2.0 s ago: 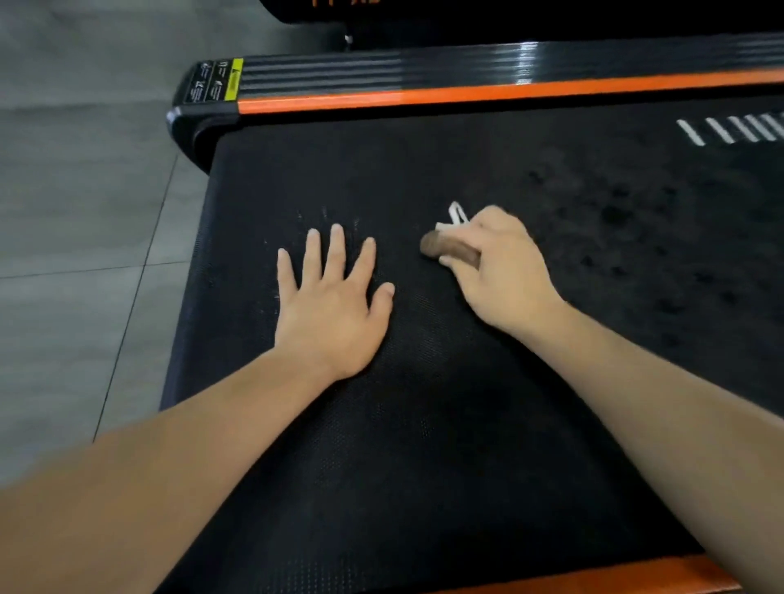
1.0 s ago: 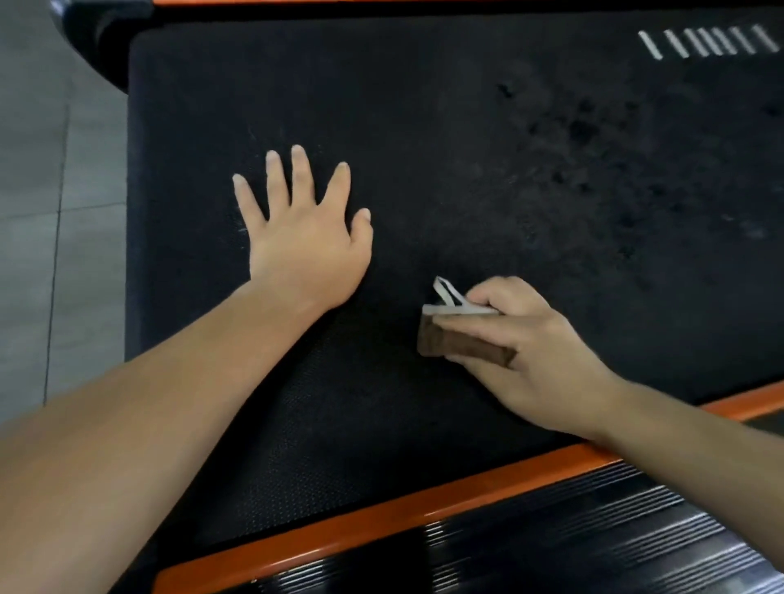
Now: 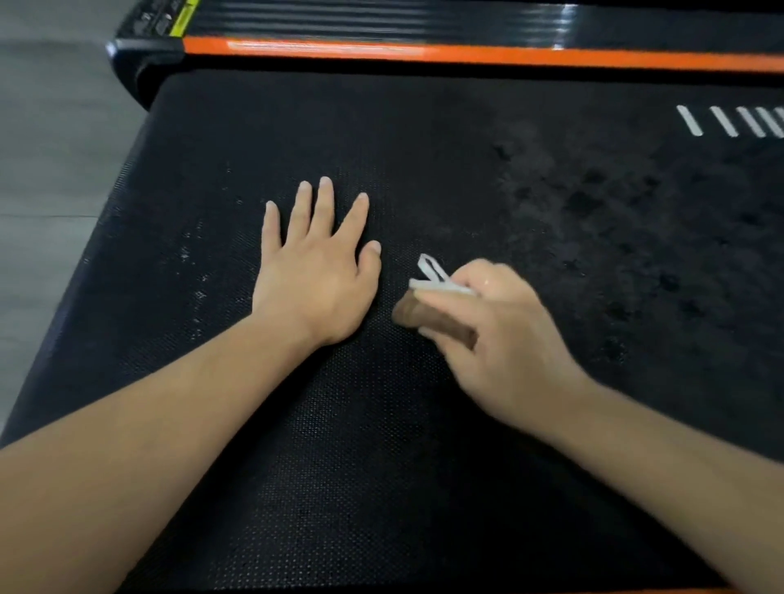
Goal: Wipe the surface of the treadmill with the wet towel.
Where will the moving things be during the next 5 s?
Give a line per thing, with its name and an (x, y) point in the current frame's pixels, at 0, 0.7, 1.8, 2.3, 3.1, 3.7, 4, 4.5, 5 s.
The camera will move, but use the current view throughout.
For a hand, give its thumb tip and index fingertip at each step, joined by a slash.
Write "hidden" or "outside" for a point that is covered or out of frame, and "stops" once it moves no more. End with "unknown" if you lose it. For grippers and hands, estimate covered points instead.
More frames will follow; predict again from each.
brown cleaning sponge with white handle: (435, 311) (449, 201) (488, 69) (478, 110) (556, 154) (545, 246) (522, 340) (569, 356) (585, 385)
left hand: (368, 239)/(356, 188) (380, 239)/(365, 190) (411, 223)/(380, 171) (412, 222)/(380, 173) (413, 225)/(378, 177) (410, 226)/(377, 181) (409, 227)/(376, 183) (436, 252)/(420, 213) (469, 236)/(441, 193)
right hand: (421, 336)/(396, 321) (434, 222)/(418, 203) (475, 76)/(484, 74) (467, 125)/(461, 111) (544, 156)/(540, 151) (530, 263)/(514, 243) (508, 363)/(486, 345) (554, 370)/(535, 345) (571, 404)/(545, 376)

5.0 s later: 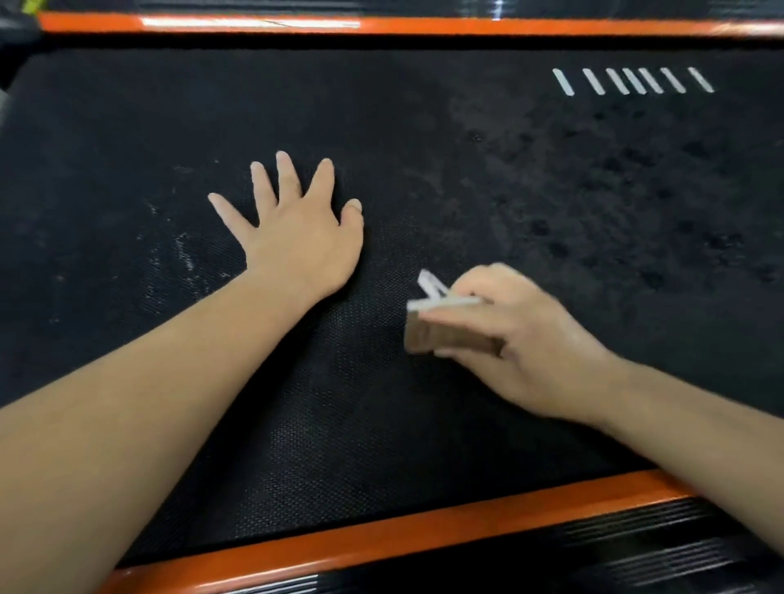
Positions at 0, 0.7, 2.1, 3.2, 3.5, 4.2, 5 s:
brown cleaning sponge with white handle: (451, 327) (435, 194) (437, 55) (483, 57) (497, 73) (516, 130) (511, 260)
left hand: (349, 201)/(323, 162) (350, 198)/(328, 161) (382, 181)/(347, 139) (383, 181)/(348, 140) (382, 181)/(347, 142) (383, 184)/(347, 146) (379, 185)/(344, 149)
right hand: (438, 346)/(417, 324) (424, 215)/(405, 201) (424, 67)/(423, 61) (468, 62)/(472, 69) (481, 83)/(486, 101) (501, 136)/(497, 133) (503, 275)/(489, 254)

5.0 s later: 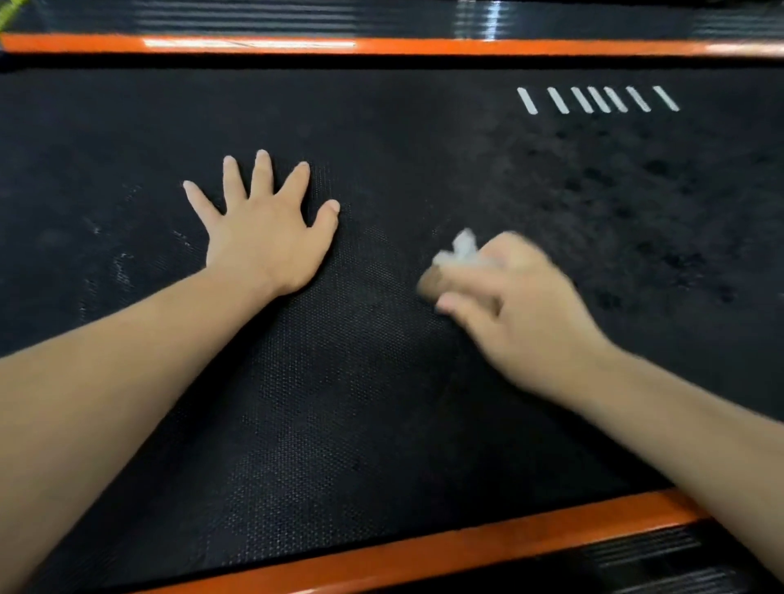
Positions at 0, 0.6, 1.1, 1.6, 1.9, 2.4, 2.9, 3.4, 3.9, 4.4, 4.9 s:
brown cleaning sponge with white handle: (456, 279) (557, 258) (476, 235) (495, 137) (470, 133) (442, 106) (447, 74) (480, 69) (524, 80) (469, 154) (571, 154)
left hand: (329, 202)/(298, 165) (387, 215)/(366, 187) (395, 218)/(370, 180) (399, 217)/(374, 176) (400, 216)/(375, 175) (402, 215)/(377, 171) (404, 214)/(377, 167) (403, 215)/(376, 171) (402, 214)/(374, 173) (409, 222)/(384, 181) (464, 244)/(429, 200)
right hand: (447, 295)/(435, 273) (527, 269)/(505, 258) (465, 250)/(446, 239) (482, 145)/(478, 145) (456, 147)/(445, 141) (430, 117)/(425, 105) (436, 86)/(442, 94) (466, 81)/(469, 82) (510, 91)/(514, 95) (460, 166)/(450, 161) (553, 161)/(542, 152)

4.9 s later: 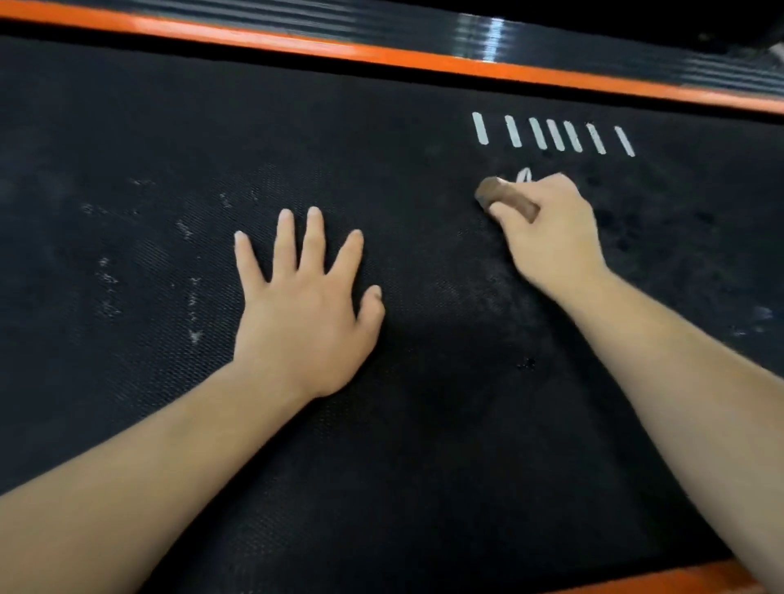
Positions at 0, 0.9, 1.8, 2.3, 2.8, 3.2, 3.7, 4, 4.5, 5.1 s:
brown cleaning sponge with white handle: (508, 196) (486, 402) (554, 300) (526, 244) (522, 164) (485, 171) (544, 94) (535, 99) (529, 133) (576, 166)
left hand: (374, 286)/(351, 230) (375, 285)/(360, 233) (452, 274)/(431, 222) (467, 275)/(429, 221) (473, 274)/(432, 220) (490, 240)/(447, 201) (503, 248)/(458, 196) (505, 246)/(460, 193) (502, 247)/(455, 197) (498, 248)/(453, 199)
right hand: (489, 201)/(481, 190) (475, 427)/(453, 400) (542, 313)/(532, 284) (514, 260)/(494, 245) (509, 171)/(498, 168) (474, 183)/(459, 167) (533, 99)/(534, 105) (528, 110)/(531, 114) (518, 144)/(510, 134) (564, 172)/(553, 163)

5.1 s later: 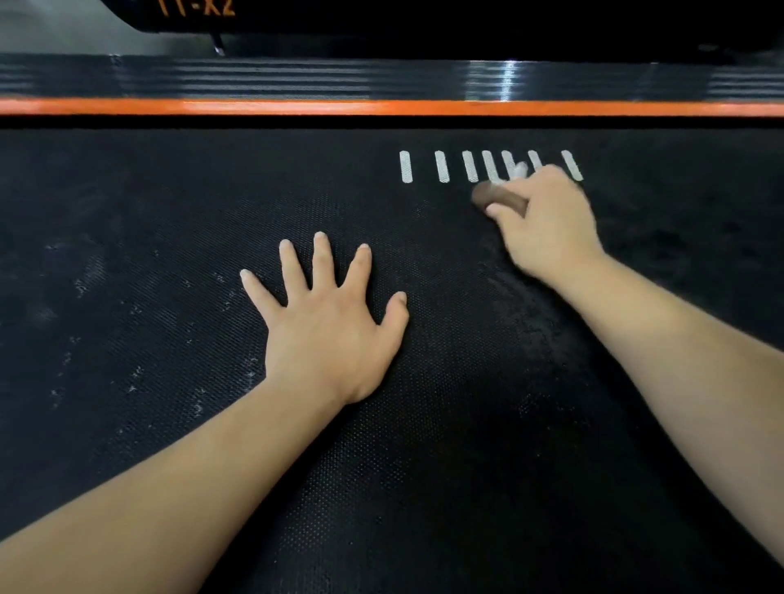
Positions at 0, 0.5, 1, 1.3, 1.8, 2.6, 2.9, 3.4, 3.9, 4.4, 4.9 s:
brown cleaning sponge with white handle: (500, 196) (487, 278) (554, 279) (572, 324) (537, 498) (656, 357) (624, 319) (564, 322) (585, 218) (519, 221) (547, 141)
left hand: (399, 291)/(360, 241) (397, 291)/(359, 240) (396, 293)/(359, 244) (396, 293)/(359, 244) (395, 292)/(358, 249) (495, 319)/(464, 265) (496, 318)/(465, 265) (496, 320)/(467, 267) (499, 319)/(468, 266) (504, 319)/(470, 263) (508, 317)/(475, 259)
right hand: (487, 204)/(477, 195) (472, 298)/(454, 280) (536, 285)/(520, 266) (552, 336)/(529, 316) (521, 528)/(491, 491) (630, 370)/(606, 348) (607, 331)/(589, 307) (552, 340)/(528, 320) (568, 224)/(557, 213) (507, 234)/(493, 225) (537, 146)/(537, 145)

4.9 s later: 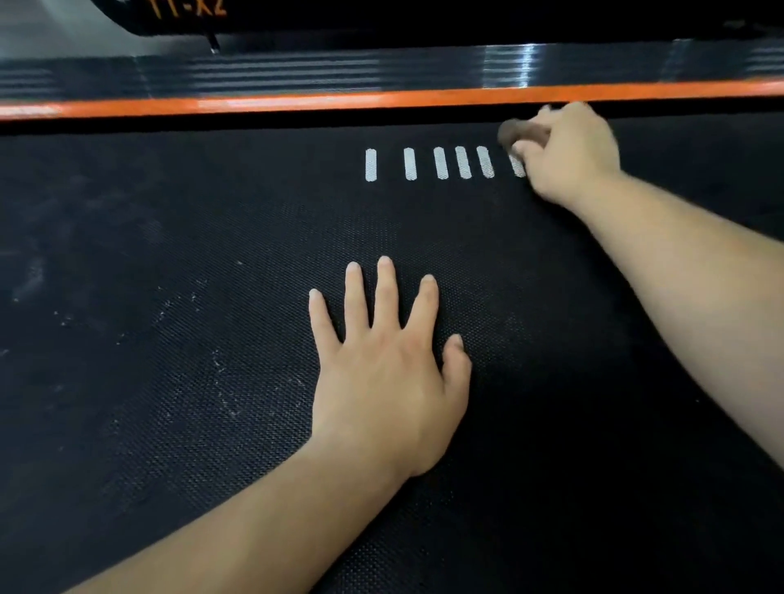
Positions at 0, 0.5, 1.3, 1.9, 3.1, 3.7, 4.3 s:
brown cleaning sponge with white handle: (524, 132) (485, 134) (574, 154) (636, 223) (716, 492) (722, 349) (686, 244)
left hand: (457, 332)/(428, 266) (454, 335)/(425, 275) (454, 332)/(423, 270) (454, 334)/(425, 272) (454, 339)/(429, 290) (553, 349)/(522, 287) (551, 345)/(517, 284)
right hand: (512, 138)/(515, 137) (476, 148)/(475, 155) (558, 159)/(567, 156) (621, 231)/(609, 217) (681, 524)/(659, 480) (708, 363)/(694, 334) (670, 250)/(663, 227)

